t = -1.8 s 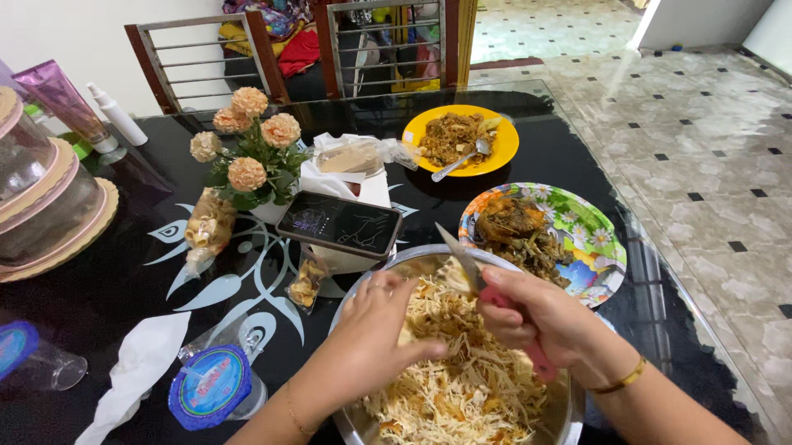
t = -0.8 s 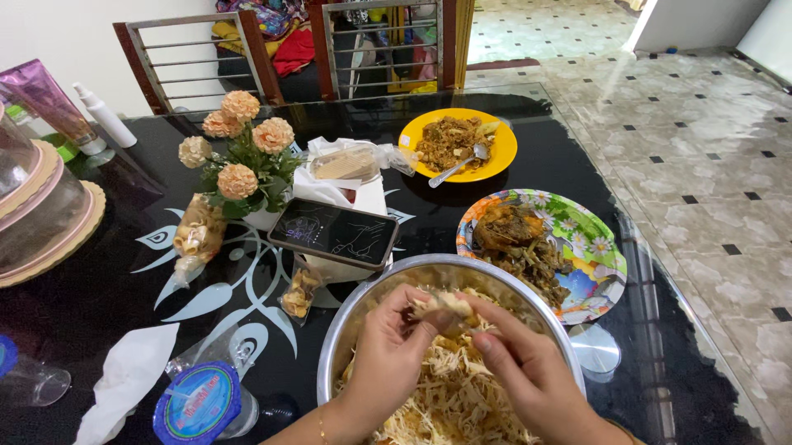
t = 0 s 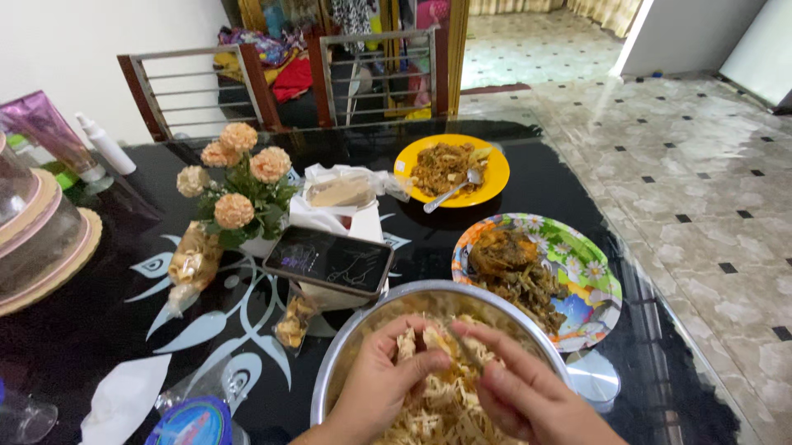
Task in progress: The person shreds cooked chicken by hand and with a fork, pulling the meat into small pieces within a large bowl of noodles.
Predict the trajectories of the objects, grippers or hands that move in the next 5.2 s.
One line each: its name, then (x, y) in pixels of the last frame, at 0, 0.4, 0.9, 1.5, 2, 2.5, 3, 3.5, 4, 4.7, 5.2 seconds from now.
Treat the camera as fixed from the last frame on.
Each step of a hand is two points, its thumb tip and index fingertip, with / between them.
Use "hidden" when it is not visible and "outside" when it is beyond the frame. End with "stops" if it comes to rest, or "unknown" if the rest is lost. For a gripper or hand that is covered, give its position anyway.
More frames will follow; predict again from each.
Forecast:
small knife with red handle: (478, 367) (459, 369) (469, 375) (474, 366) (473, 348) (472, 382) (476, 369) (465, 363) (476, 358) (471, 360) (467, 361)
piece of cooked chicken: (418, 341) (405, 344) (406, 353) (409, 348) (406, 336) (421, 361) (420, 339) (416, 342) (417, 343) (414, 347) (403, 346)
left hand: (443, 357)/(439, 339) (445, 366)/(431, 349) (446, 365)/(435, 355) (445, 356)/(424, 349) (433, 340)/(436, 326) (451, 368)/(458, 344) (439, 349)/(442, 339) (447, 356)/(433, 359) (439, 349)/(441, 345) (444, 350)/(441, 346) (442, 346)/(400, 319)
right hand: (491, 374)/(462, 335) (477, 375)/(448, 341) (470, 383)/(453, 352) (475, 375)/(459, 341) (494, 351)/(473, 337) (493, 370)/(455, 370) (481, 373)/(456, 339) (481, 374)/(460, 341) (482, 365)/(459, 336) (492, 361)/(470, 325) (468, 376)/(449, 341)

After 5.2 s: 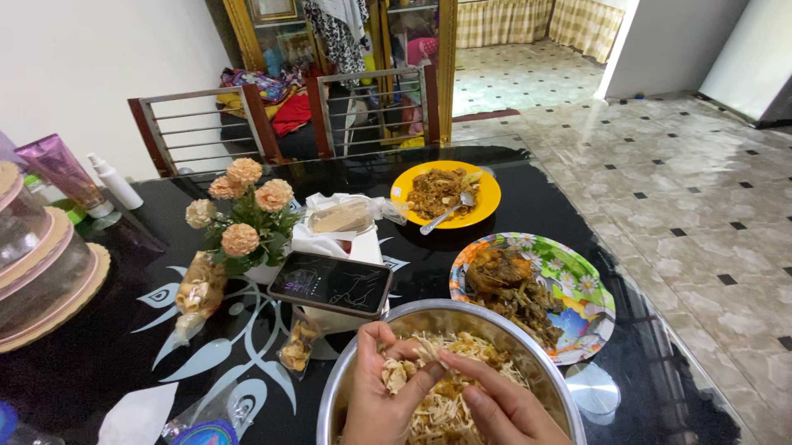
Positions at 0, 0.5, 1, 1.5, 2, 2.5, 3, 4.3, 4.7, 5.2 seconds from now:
small knife with red handle: (465, 382) (475, 378) (476, 368) (470, 381) (492, 356) (481, 370) (479, 375) (494, 354) (485, 362) (495, 352)
left hand: (439, 367)/(398, 342) (437, 367)/(401, 344) (435, 367)/(400, 350) (432, 368)/(399, 351) (428, 364)/(398, 351) (438, 366)/(441, 353) (436, 371)/(411, 338) (440, 369)/(414, 341) (438, 372)/(407, 344) (441, 374)/(408, 348)
right hand: (467, 397)/(448, 363) (482, 388)/(464, 362) (485, 379)/(463, 345) (476, 393)/(451, 361) (499, 374)/(480, 344) (486, 381)/(464, 347) (486, 382)/(466, 349) (495, 374)/(476, 340) (484, 376)/(466, 348) (500, 370)/(479, 335)

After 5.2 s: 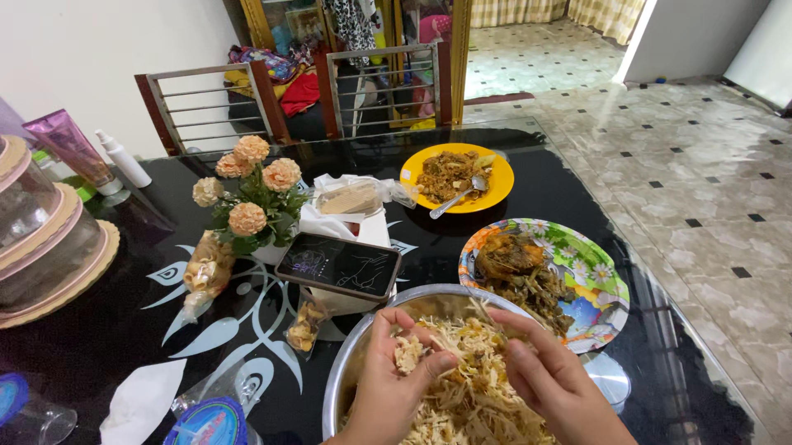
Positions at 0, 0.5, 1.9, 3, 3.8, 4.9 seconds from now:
small knife with red handle: (505, 337) (490, 357) (506, 338) (475, 372) (489, 352) (501, 349)
piece of cooked chicken: (408, 354) (406, 351) (410, 353) (407, 353) (429, 331) (417, 340)
left hand: (451, 357)/(417, 330) (449, 352)/(416, 327) (448, 354)/(420, 336) (451, 355)/(416, 334) (437, 347)/(435, 316) (419, 329)/(423, 315)
right hand: (509, 355)/(488, 320) (500, 371)/(475, 336) (507, 354)/(487, 326) (491, 382)/(463, 351) (496, 363)/(471, 327) (514, 357)/(496, 332)

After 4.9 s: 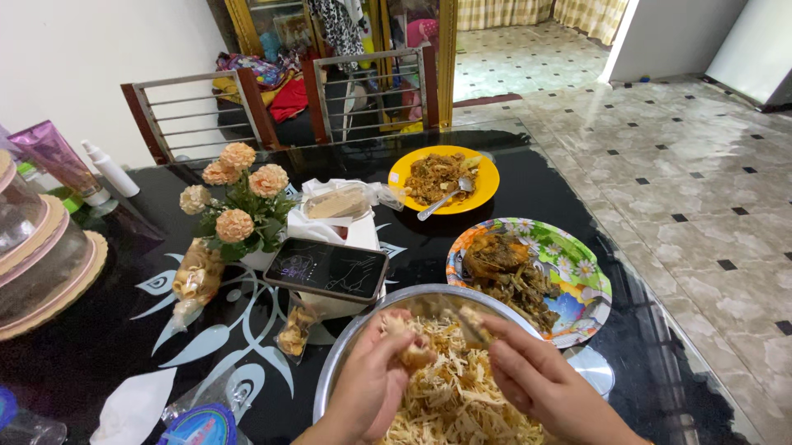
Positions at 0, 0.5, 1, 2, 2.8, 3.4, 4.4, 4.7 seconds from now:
small knife with red handle: (488, 345) (475, 360) (486, 344) (494, 331) (473, 363) (497, 341) (486, 345) (482, 358)
piece of cooked chicken: (405, 339) (421, 343) (418, 338) (416, 342) (408, 346) (411, 340) (415, 353) (416, 351)
left hand: (406, 327)/(410, 313) (434, 351)/(435, 323) (424, 341)/(437, 339) (431, 347)/(435, 342) (429, 351)/(418, 349) (423, 344)/(421, 338) (436, 359)/(440, 363) (434, 357)/(442, 356)
right hand: (500, 352)/(482, 328) (483, 363)/(457, 341) (484, 360)/(462, 333) (498, 349)/(477, 323) (482, 376)/(456, 340) (504, 354)/(483, 326) (490, 361)/(468, 334) (487, 372)/(461, 338)

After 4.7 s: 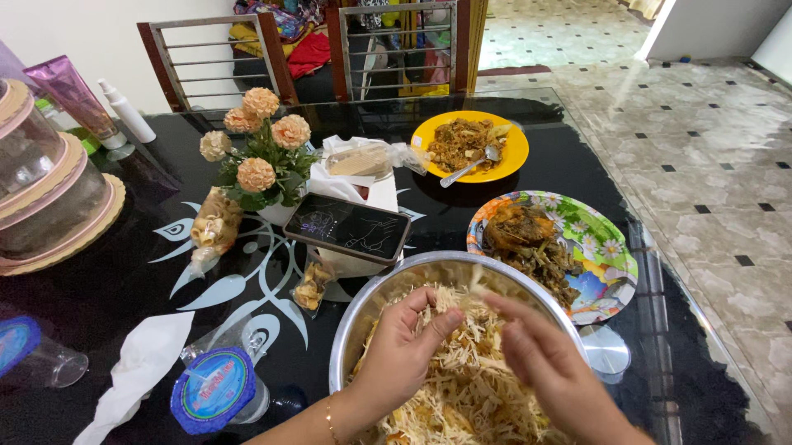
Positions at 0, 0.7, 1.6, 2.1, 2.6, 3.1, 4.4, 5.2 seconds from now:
small knife with red handle: (502, 321) (509, 314) (498, 331) (513, 308) (488, 336) (500, 323) (501, 326) (517, 314)

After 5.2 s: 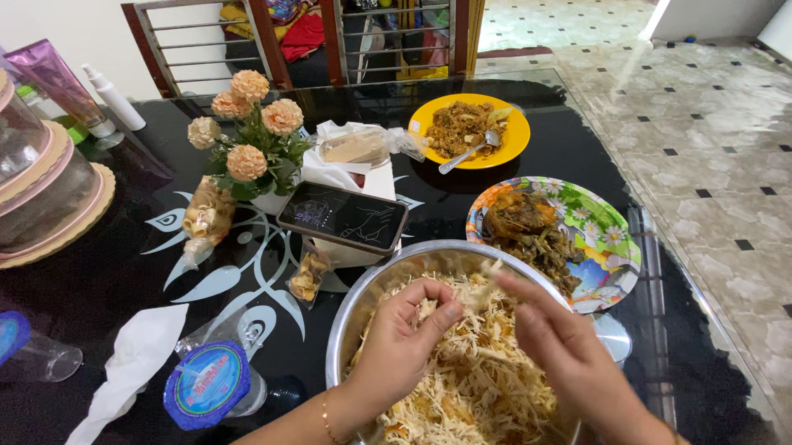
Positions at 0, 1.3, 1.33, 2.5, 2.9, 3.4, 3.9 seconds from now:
small knife with red handle: (515, 304) (508, 300) (506, 302) (495, 317) (483, 327) (531, 298) (520, 298)
piece of cooked chicken: (433, 305) (440, 298) (441, 296) (442, 296) (434, 303) (419, 297) (420, 299)
left hand: (458, 308)/(458, 312) (446, 309)/(461, 280) (447, 307)/(461, 278) (453, 309)/(458, 291) (457, 313)/(450, 283) (445, 301)/(428, 283) (449, 308)/(428, 287)
right hand: (514, 320)/(491, 290) (514, 315)/(493, 291) (513, 316)/(490, 290) (506, 331)/(483, 299) (495, 340)/(473, 305) (535, 318)/(510, 287) (522, 319)/(500, 287)

